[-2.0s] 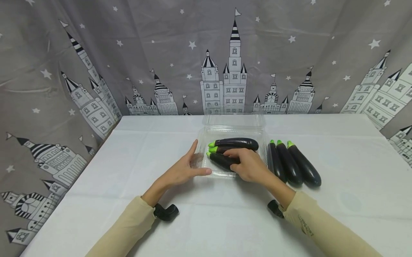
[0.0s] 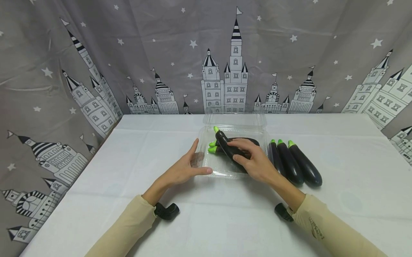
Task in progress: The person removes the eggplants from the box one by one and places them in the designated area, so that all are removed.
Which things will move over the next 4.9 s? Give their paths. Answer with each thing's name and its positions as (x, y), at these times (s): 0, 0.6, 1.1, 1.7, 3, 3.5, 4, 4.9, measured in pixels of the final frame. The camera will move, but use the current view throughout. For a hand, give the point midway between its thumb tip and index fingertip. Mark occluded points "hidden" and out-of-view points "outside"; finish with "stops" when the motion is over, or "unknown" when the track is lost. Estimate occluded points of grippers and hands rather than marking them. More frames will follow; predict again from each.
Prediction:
dark purple eggplant with green stem: (232, 151) (233, 151) (236, 149) (239, 148) (243, 145) (242, 145) (245, 152) (259, 158)
right hand: (223, 150) (223, 150) (226, 150) (229, 145) (232, 141) (231, 140) (234, 147) (249, 152)

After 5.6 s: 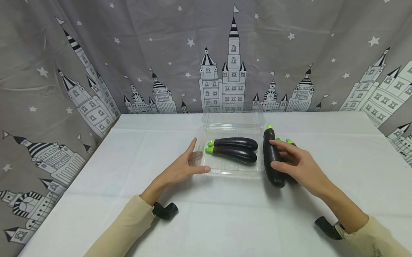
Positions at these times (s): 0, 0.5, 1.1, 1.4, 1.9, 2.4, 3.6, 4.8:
dark purple eggplant with green stem: (273, 157) (294, 157) (309, 156) (317, 156) (321, 157) (323, 158) (322, 163) (317, 163)
right hand: (262, 152) (281, 149) (297, 148) (304, 147) (306, 149) (307, 149) (309, 154) (306, 157)

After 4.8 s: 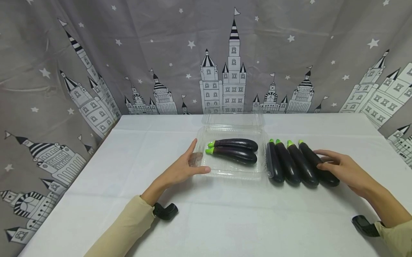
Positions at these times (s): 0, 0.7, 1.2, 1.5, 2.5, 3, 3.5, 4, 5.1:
right hand: (306, 158) (308, 159) (309, 158) (310, 155) (309, 155) (309, 157) (309, 155) (308, 152) (276, 151)

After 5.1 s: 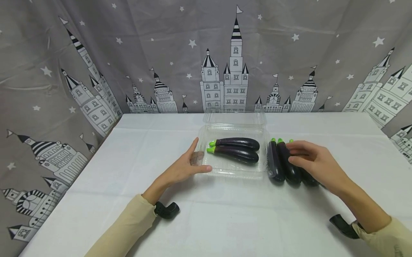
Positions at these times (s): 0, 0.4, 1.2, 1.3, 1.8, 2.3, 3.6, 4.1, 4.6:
right hand: (278, 151) (263, 148) (235, 152) (233, 151) (227, 148) (223, 153) (222, 160) (221, 155) (223, 149)

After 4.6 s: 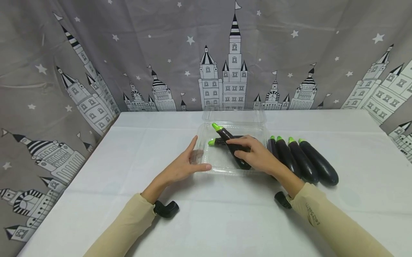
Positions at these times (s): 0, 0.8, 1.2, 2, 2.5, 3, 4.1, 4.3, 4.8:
dark purple eggplant with green stem: (234, 147) (237, 145) (238, 144) (244, 141) (255, 147) (270, 150) (299, 153) (305, 153) (322, 155)
right hand: (222, 148) (224, 144) (226, 141) (233, 138) (244, 144) (259, 146) (288, 148) (293, 149) (311, 149)

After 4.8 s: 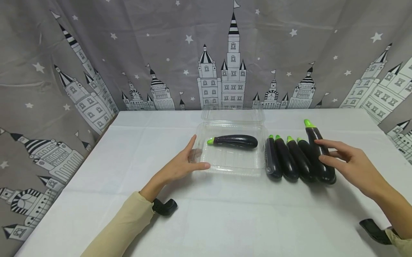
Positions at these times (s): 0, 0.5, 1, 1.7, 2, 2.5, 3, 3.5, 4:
dark purple eggplant with green stem: (321, 153) (333, 152) (337, 156) (337, 160) (335, 161) stops
right hand: (309, 148) (321, 145) (325, 146) (323, 150) stops

